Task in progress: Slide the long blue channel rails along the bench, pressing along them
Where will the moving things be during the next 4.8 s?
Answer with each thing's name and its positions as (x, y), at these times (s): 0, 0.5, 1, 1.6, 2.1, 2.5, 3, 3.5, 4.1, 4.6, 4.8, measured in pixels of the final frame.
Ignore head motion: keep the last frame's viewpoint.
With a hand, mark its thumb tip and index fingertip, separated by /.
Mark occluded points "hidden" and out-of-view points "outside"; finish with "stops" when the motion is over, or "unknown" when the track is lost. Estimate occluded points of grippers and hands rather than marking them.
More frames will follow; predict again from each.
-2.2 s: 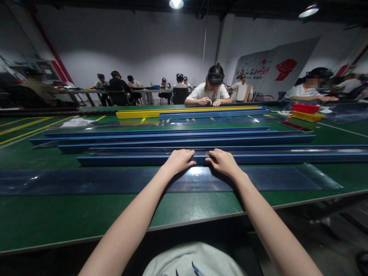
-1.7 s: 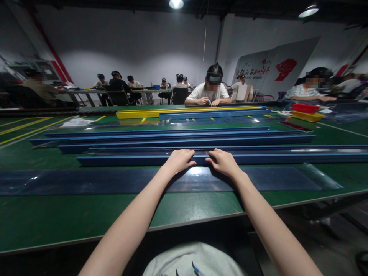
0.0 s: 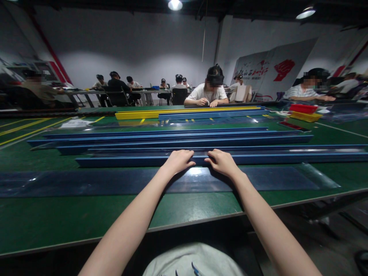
long blue channel rail: (229, 157) (229, 157) (230, 157) (238, 156) (238, 156) (240, 156) (244, 156) stops
right hand: (206, 159)/(209, 160) (206, 159)/(209, 161) (208, 158)/(212, 161) (213, 158)/(215, 159) (204, 159)/(210, 160) (207, 158)/(212, 160) (213, 158)/(219, 160) (208, 159)/(213, 159) (205, 159)/(211, 159) stops

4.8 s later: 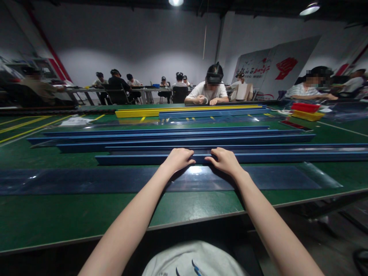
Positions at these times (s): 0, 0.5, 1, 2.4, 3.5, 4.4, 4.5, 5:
long blue channel rail: (246, 155) (246, 155) (246, 154) (238, 154) (229, 154) (231, 154) stops
left hand: (194, 162)/(190, 159) (194, 162)/(191, 157) (195, 162)/(190, 156) (190, 162)/(187, 159) (173, 159)/(168, 157) (180, 160)/(175, 159) stops
right hand: (206, 157)/(212, 158) (206, 158)/(212, 159) (206, 157)/(212, 158) (202, 158)/(208, 159) (180, 160)/(186, 158) (192, 159)/(198, 159) (192, 159)/(199, 158) (188, 158)/(198, 158)

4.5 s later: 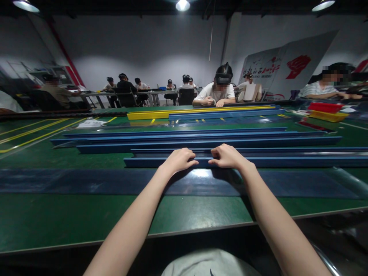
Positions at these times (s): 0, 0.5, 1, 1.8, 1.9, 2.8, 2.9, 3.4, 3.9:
left hand: (198, 163)/(192, 163) (199, 162)/(194, 162) (201, 164)/(196, 162) (201, 163)/(195, 162) (201, 163)/(196, 162) (192, 163)/(183, 160) (190, 163)/(182, 160) (192, 163)/(184, 159) (191, 162)/(185, 159)
right hand: (210, 162)/(217, 161) (206, 161)/(215, 161) (205, 161)/(209, 159) (204, 161)/(212, 161) (204, 162)/(212, 161) (203, 162)/(206, 162) (200, 162)/(205, 163) (201, 161)/(208, 164) (211, 159)/(217, 161)

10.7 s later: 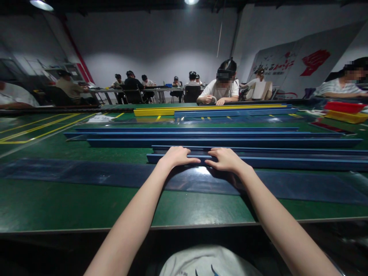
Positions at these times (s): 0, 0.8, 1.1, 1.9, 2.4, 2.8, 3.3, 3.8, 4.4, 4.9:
left hand: (201, 161)/(187, 160) (187, 150)/(181, 155) (187, 150)/(181, 154) (187, 150)/(181, 154) (187, 149)/(181, 155) (187, 149)/(181, 154) (176, 150)/(172, 151) unknown

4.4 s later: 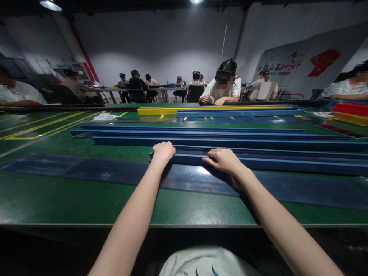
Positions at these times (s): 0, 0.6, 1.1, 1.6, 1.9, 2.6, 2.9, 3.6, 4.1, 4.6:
left hand: (171, 150)/(169, 148) (186, 151)/(185, 154) (189, 151)/(190, 157) (180, 151)/(178, 155) (175, 150)/(172, 150) (171, 150)/(167, 149) (171, 150)/(168, 149) (181, 149)/(179, 153) (181, 150)/(179, 153) (188, 147)/(185, 151)

